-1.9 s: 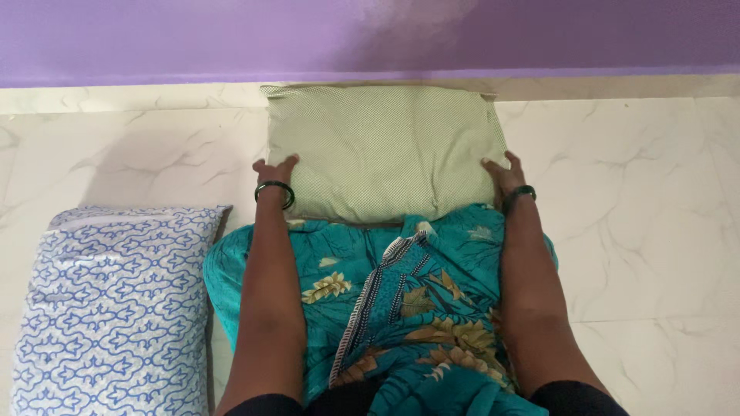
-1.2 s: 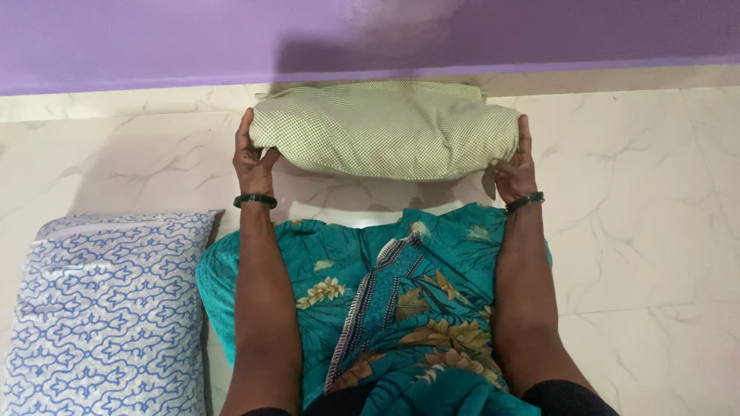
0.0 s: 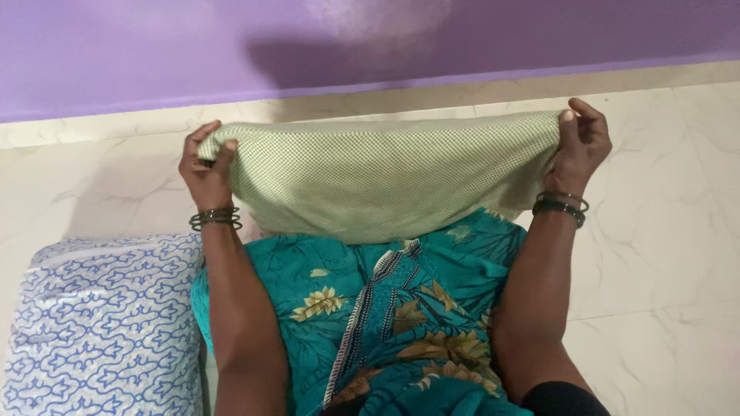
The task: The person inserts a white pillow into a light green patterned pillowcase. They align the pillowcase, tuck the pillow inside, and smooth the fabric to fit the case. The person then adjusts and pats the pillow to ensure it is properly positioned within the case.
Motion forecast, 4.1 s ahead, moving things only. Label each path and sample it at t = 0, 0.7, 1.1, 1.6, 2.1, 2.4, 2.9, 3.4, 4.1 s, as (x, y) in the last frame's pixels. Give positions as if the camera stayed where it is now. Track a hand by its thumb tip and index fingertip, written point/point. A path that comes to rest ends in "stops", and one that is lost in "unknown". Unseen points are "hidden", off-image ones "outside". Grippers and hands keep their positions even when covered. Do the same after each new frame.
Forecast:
light green checked pillowcase: (384, 176) (373, 159) (374, 170) (375, 169) (375, 169) (375, 169) (375, 169) (375, 169) (379, 161)
left hand: (237, 146)/(220, 129) (283, 191)/(259, 176) (302, 179)/(281, 162) (372, 194)/(361, 166) (377, 200)/(374, 173) (364, 177)/(353, 153) (309, 169)/(276, 163) (284, 182)/(259, 196) (270, 166)/(258, 165)
right hand: (566, 114)/(572, 104) (460, 170)/(488, 164) (460, 178)/(477, 163) (373, 189)/(369, 165) (380, 187)/(383, 162) (385, 183)/(396, 159) (430, 169)/(449, 157) (478, 175)/(494, 185) (492, 178)/(481, 192)

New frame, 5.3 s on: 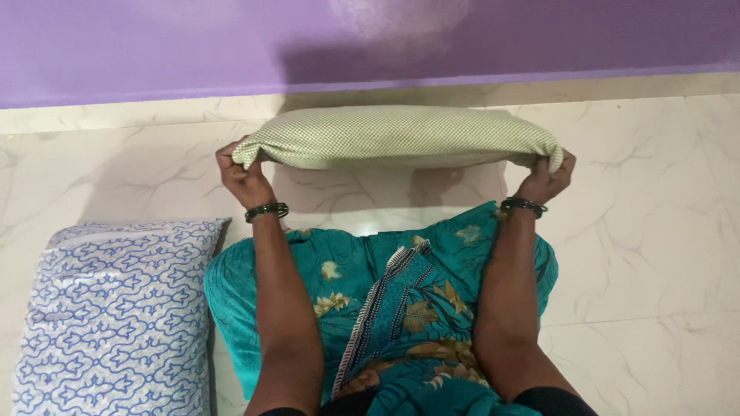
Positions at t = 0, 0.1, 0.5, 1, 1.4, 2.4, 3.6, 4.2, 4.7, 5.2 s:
light green checked pillowcase: (395, 136) (403, 142) (389, 157) (381, 160) (364, 162) (361, 162) (364, 162) (377, 170) (383, 182) (380, 185)
white pillow: hidden hidden hidden hidden hidden hidden hidden (479, 160) (491, 204) (480, 209)
left hand: (260, 147)/(245, 144) (244, 141)/(228, 141) (270, 143)/(263, 146) (289, 177)/(263, 190) (337, 188)/(289, 161) (335, 178)/(288, 161) (325, 164)/(291, 153) (428, 230)/(428, 187) (428, 235)/(428, 217) (409, 213)/(413, 199)
right hand: (542, 153)/(549, 150) (568, 143)/(577, 141) (499, 144)/(527, 137) (467, 174)/(486, 174) (445, 199)/(471, 186) (461, 168)/(475, 171) (463, 188)/(469, 193) (458, 187)/(450, 189) (443, 269)/(452, 228) (425, 269)/(426, 258)

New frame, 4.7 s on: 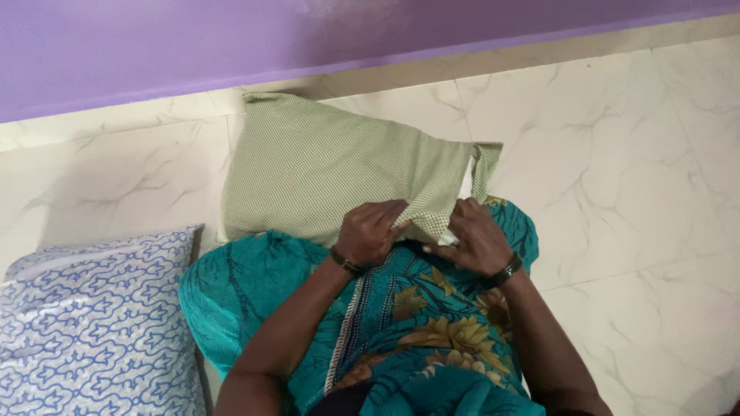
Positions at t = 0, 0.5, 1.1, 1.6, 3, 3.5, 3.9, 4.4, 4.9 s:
light green checked pillowcase: (353, 171) (347, 177) (344, 173) (343, 180) (373, 200) stops
white pillow: (466, 183) (453, 191) (424, 197) (430, 215) hidden hidden hidden hidden hidden
left hand: (406, 221)/(404, 203) (382, 202)/(385, 186) (351, 176)/(357, 158) (378, 193)/(385, 181) (431, 282)/(433, 253) (434, 340)/(454, 323) (435, 357)/(441, 350) (467, 329)/(460, 325) (465, 334)/(453, 319)
right hand: (424, 254)/(430, 211) (403, 259)/(403, 247) (426, 243)/(436, 215) (429, 274)/(423, 261) (519, 143)/(522, 142) (536, 162)/(547, 170) (525, 147)/(527, 158) (517, 141)/(527, 158) (525, 156)/(532, 157)

